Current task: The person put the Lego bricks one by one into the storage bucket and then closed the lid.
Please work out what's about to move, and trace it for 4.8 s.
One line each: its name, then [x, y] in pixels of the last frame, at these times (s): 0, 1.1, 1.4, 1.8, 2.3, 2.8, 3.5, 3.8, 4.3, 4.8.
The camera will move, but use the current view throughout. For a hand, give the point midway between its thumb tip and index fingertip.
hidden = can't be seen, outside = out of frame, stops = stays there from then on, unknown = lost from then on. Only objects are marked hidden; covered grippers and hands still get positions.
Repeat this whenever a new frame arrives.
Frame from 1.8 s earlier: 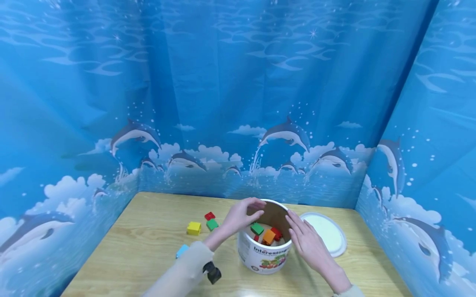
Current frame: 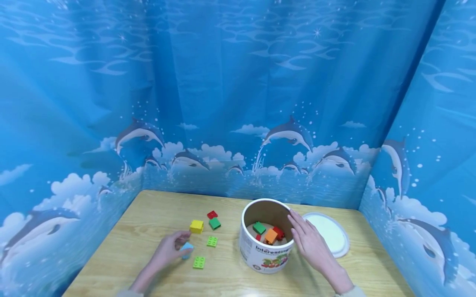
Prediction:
light blue Lego brick: [187, 250] [191, 232] [197, 221] [205, 216] [224, 210] [248, 206] [263, 215] [263, 217] [255, 235] [255, 235]
left hand: [190, 243] [191, 234] [198, 223] [206, 218] [225, 211] [249, 207] [264, 217] [264, 217] [257, 203] [234, 198]

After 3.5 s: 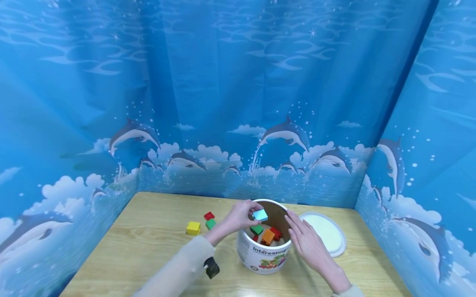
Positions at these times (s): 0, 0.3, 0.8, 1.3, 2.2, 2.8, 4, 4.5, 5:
light blue Lego brick: [260, 215] [260, 218] [252, 235] stops
yellow Lego brick: [193, 228] [193, 228] [193, 228] [193, 228] [193, 228] [193, 228] [204, 213] [221, 205] [245, 205]
left hand: [261, 217] [262, 217] [254, 204] [231, 199] [202, 218] [197, 228] [209, 213] [226, 206] [250, 205]

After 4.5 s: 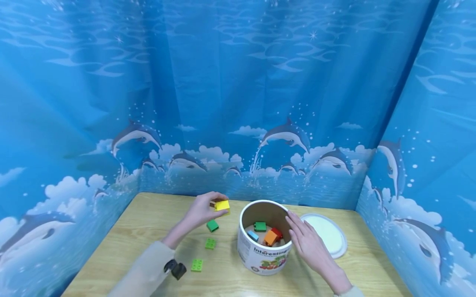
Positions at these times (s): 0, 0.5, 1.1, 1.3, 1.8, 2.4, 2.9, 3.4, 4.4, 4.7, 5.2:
yellow Lego brick: [222, 205] [246, 205] [262, 213] [262, 216] [261, 223] [261, 235] stops
lime green Lego brick: [196, 265] [196, 265] [196, 265] [196, 265] [196, 265] [196, 265] [196, 265] [196, 265] [198, 264] [198, 264] [199, 246]
left hand: [227, 207] [251, 205] [267, 214] [268, 216] [266, 219] [254, 204] [228, 203] [211, 217] [201, 264] [202, 266] [203, 248]

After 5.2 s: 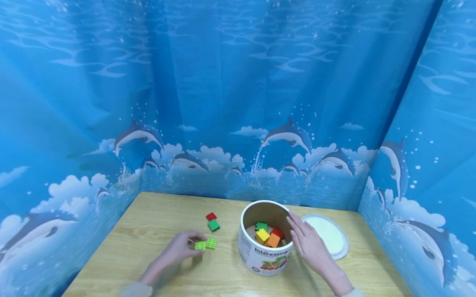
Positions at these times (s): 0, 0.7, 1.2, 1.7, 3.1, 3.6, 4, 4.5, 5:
lime green Lego brick: [200, 246] [214, 219] [231, 213] [251, 212] [257, 241] stops
left hand: [204, 248] [219, 221] [235, 214] [255, 214] [249, 206] [227, 208] [217, 228] [216, 245] [215, 239]

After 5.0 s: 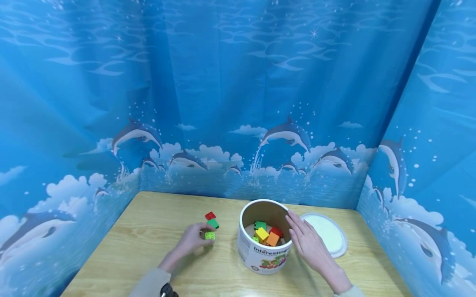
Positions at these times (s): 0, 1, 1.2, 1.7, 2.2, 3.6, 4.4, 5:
lime green Lego brick: [210, 236] [226, 211] [235, 207] [250, 210] [253, 213] [251, 230] stops
left hand: [214, 238] [230, 212] [239, 209] [255, 212] [258, 215] [220, 207] [215, 224] [215, 227]

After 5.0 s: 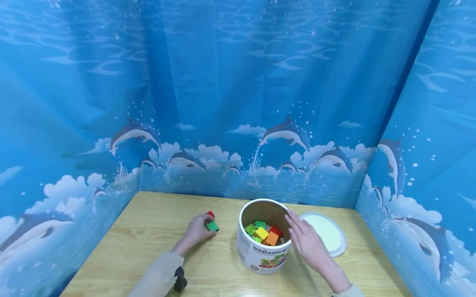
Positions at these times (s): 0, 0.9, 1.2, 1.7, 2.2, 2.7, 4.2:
green Lego brick: [212, 226] [217, 214] [223, 211] [239, 209] [254, 212] [250, 230] [250, 230]
left hand: [214, 227] [218, 215] [224, 212] [242, 210] [255, 214] [256, 218] [212, 209]

